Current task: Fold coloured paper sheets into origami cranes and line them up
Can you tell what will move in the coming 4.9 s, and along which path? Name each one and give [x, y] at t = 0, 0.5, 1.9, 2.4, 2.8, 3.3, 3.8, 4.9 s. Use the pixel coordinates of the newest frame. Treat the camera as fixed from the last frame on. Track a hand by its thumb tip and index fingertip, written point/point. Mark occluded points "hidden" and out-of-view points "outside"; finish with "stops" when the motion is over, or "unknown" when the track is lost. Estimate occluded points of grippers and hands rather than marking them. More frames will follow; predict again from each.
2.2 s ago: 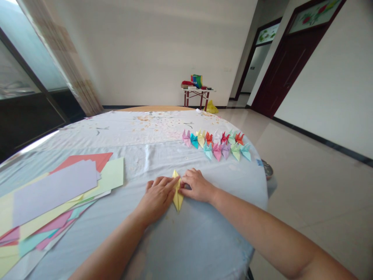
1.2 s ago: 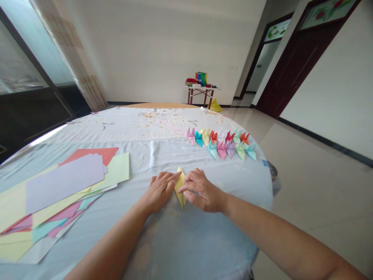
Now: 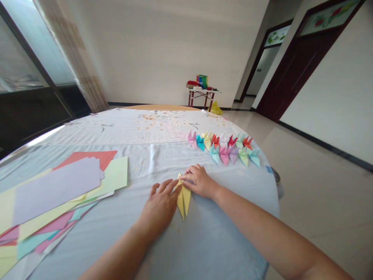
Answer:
yellow partly folded origami paper: [184, 196] [184, 197] [184, 195] [183, 191] [185, 184] [183, 193] [181, 187] [180, 187]
left hand: [177, 199]/[186, 188] [177, 201]/[185, 191] [182, 205]/[185, 191] [174, 204]/[186, 187] [182, 203]/[184, 187] [193, 219]/[187, 190] [181, 210]/[178, 191] [180, 196]/[180, 200]
right hand: [182, 184]/[179, 180] [183, 185]/[179, 178] [184, 205]/[182, 179] [185, 179]/[184, 165] [188, 178]/[189, 165] [181, 206]/[178, 181] [187, 192]/[185, 180] [185, 195]/[184, 194]

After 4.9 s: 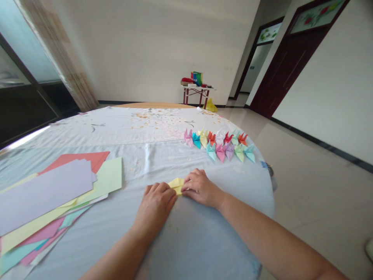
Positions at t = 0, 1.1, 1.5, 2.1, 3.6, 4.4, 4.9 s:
left hand: [177, 195]/[177, 199] [176, 191]/[175, 194] [176, 190]/[173, 193] [173, 191]/[174, 193] [171, 192]/[174, 185] [174, 199]/[178, 197] [177, 197]/[179, 196]
right hand: [182, 194]/[182, 193] [180, 188]/[185, 189] [180, 188]/[185, 186] [186, 188]/[190, 185] [176, 205]/[173, 184] [182, 200]/[179, 194] [181, 196]/[181, 193]

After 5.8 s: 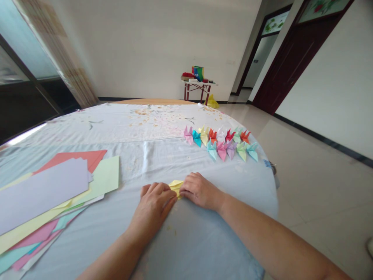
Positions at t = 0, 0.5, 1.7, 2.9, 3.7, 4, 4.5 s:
left hand: [177, 199]/[178, 199] [174, 196]/[175, 197] [172, 192]/[171, 189] [168, 189]/[168, 183] [169, 199]/[172, 199] [170, 201]/[176, 199] [173, 199]/[174, 201]
right hand: [180, 196]/[181, 194] [179, 192]/[183, 193] [178, 193]/[184, 189] [183, 192]/[184, 184] [184, 198]/[181, 193] [182, 199]/[180, 197] [179, 200]/[180, 197]

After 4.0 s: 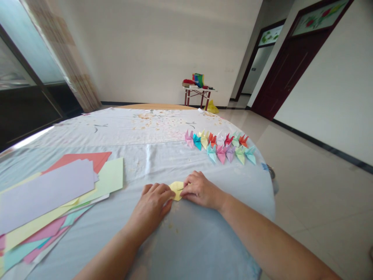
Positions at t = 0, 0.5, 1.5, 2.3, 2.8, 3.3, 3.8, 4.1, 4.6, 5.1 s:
left hand: [172, 200]/[177, 199] [175, 198]/[176, 201] [173, 193]/[171, 198] [170, 194]/[169, 194] [169, 190]/[167, 194] [175, 195]/[177, 188] [172, 195]/[181, 188] [175, 197]/[181, 192] [175, 198]/[180, 194] [179, 203]/[181, 203]
right hand: [183, 198]/[182, 197] [181, 199]/[182, 197] [179, 193]/[185, 194] [183, 193]/[189, 188] [183, 195]/[182, 181] [190, 183]/[181, 179] [184, 197]/[180, 191] [183, 201]/[180, 196] [183, 202]/[181, 200] [185, 199]/[183, 196]

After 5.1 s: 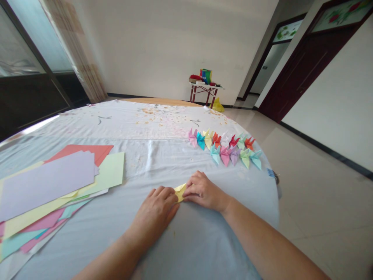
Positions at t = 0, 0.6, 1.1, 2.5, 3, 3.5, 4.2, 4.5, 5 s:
yellow partly folded origami paper: [180, 192] [179, 191] [178, 191] [185, 190] [184, 190] [172, 196] [172, 175] [174, 174] [172, 170]
left hand: [179, 205]/[180, 205] [178, 197]/[178, 202] [178, 195]/[177, 202] [176, 198]/[181, 192] [177, 196]/[181, 191] [174, 190]/[170, 193] [170, 174]/[169, 177] [174, 175]/[172, 177] [176, 176]/[173, 177]
right hand: [184, 201]/[183, 198] [182, 197]/[187, 195] [182, 194]/[187, 195] [192, 192]/[194, 186] [187, 196]/[187, 182] [178, 191]/[174, 176] [179, 171]/[177, 173] stops

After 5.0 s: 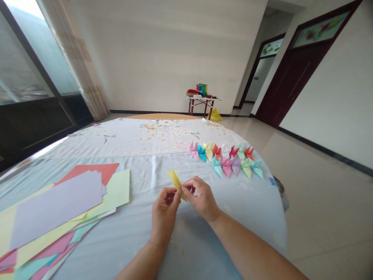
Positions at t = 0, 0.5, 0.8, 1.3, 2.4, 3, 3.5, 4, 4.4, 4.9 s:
yellow partly folded origami paper: [177, 185] [180, 184] [182, 186] [181, 189] [184, 188] [183, 196] [185, 205] [186, 207] stops
left hand: [182, 192]/[179, 193] [179, 193]/[180, 190] [180, 194]/[182, 190] [180, 191]/[175, 188] [184, 195]/[185, 189] [182, 193]/[174, 183] [183, 196]/[177, 189] [185, 203]/[188, 202] [187, 208]/[192, 203] [185, 210]/[192, 196]
right hand: [184, 189]/[184, 190] [182, 192]/[183, 188] [184, 191]/[185, 188] [185, 191]/[185, 188] [186, 189]/[187, 187] [186, 191]/[184, 187] [189, 201]/[187, 188] stops

